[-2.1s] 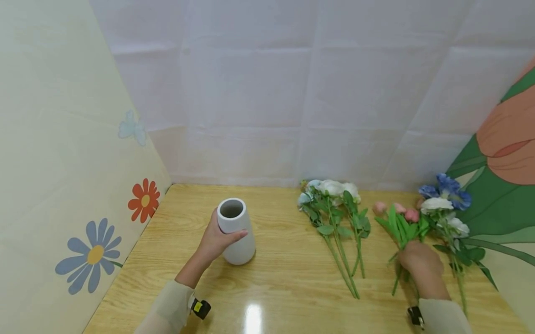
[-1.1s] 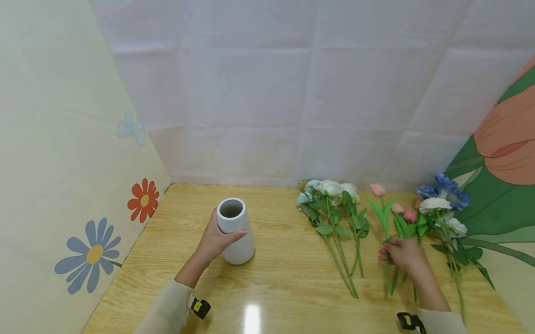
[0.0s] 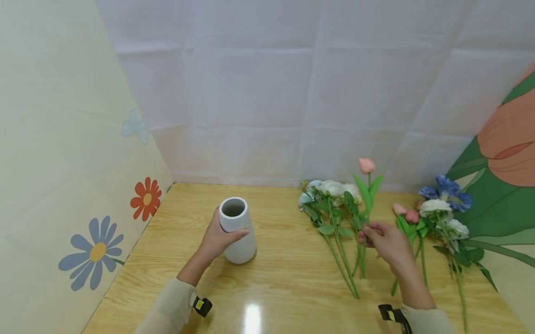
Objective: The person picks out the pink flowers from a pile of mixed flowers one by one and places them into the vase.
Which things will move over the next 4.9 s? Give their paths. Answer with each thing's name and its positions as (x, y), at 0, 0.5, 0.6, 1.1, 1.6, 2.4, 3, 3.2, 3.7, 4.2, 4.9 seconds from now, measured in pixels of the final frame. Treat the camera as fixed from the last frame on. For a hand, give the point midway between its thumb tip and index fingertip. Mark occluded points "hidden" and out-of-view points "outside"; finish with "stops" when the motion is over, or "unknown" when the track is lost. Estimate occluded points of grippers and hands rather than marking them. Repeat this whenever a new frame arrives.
light pink tulip: (368, 212) (358, 204) (355, 203) (341, 194) (326, 187) (297, 173) (279, 155) (274, 151) (268, 147) (258, 152) (229, 211)
right hand: (377, 226) (365, 217) (362, 215) (346, 207) (331, 203) (302, 191) (282, 176) (277, 171) (268, 166) (258, 170) (254, 185)

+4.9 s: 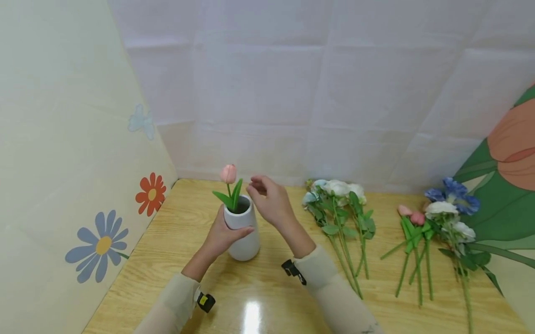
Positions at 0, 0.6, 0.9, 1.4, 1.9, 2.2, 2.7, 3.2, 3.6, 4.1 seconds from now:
right hand: (259, 183) (265, 191) (274, 195) (293, 200) (318, 206) (330, 211) (352, 219) (371, 230) (393, 237) (411, 244)

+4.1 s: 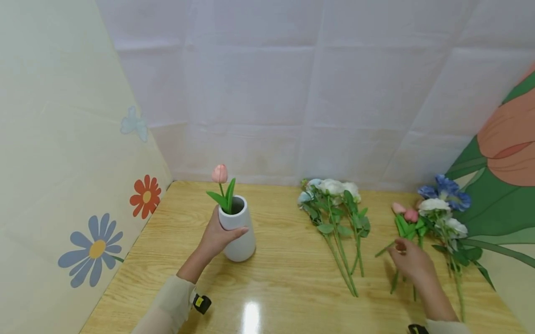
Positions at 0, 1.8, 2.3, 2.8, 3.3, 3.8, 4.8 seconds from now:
light pink tulip: (409, 238) hidden hidden hidden (385, 238) (377, 230) (367, 218)

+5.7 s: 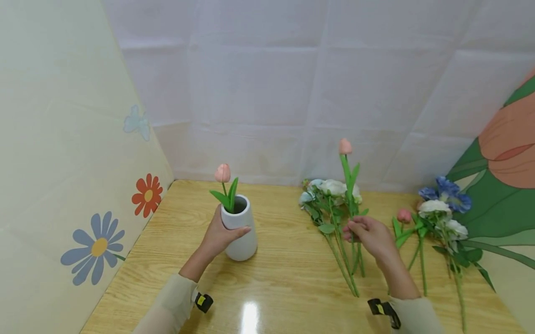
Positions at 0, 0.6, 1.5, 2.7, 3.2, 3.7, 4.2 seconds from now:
light pink tulip: (350, 200) (338, 184) (314, 170) (278, 149) (268, 140) (259, 143) (249, 155)
right hand: (360, 221) (345, 207) (321, 198) (280, 178) (267, 168) (258, 170) (252, 178)

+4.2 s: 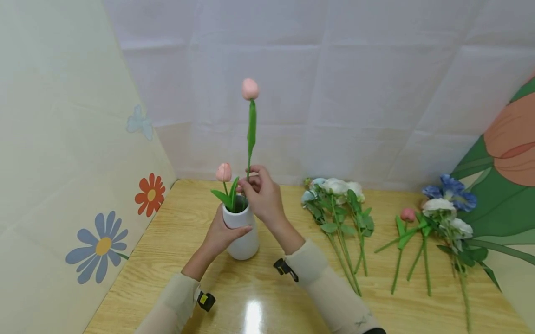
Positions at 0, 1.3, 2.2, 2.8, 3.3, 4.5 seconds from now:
light pink tulip: (250, 154) (243, 204) stops
right hand: (253, 177) (264, 192) (296, 204) (321, 212) (341, 221) (391, 240)

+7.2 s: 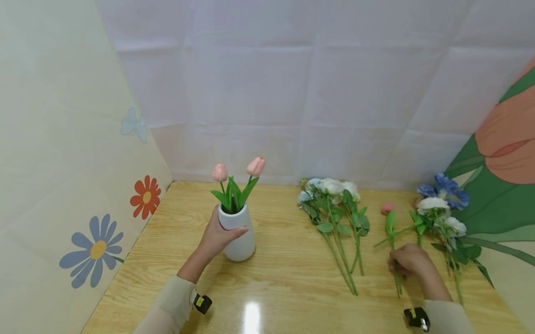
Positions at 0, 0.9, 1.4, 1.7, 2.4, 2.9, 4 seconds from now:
deep pink tulip: hidden (383, 239) (380, 236) (377, 233) (370, 225) (360, 211) (329, 182)

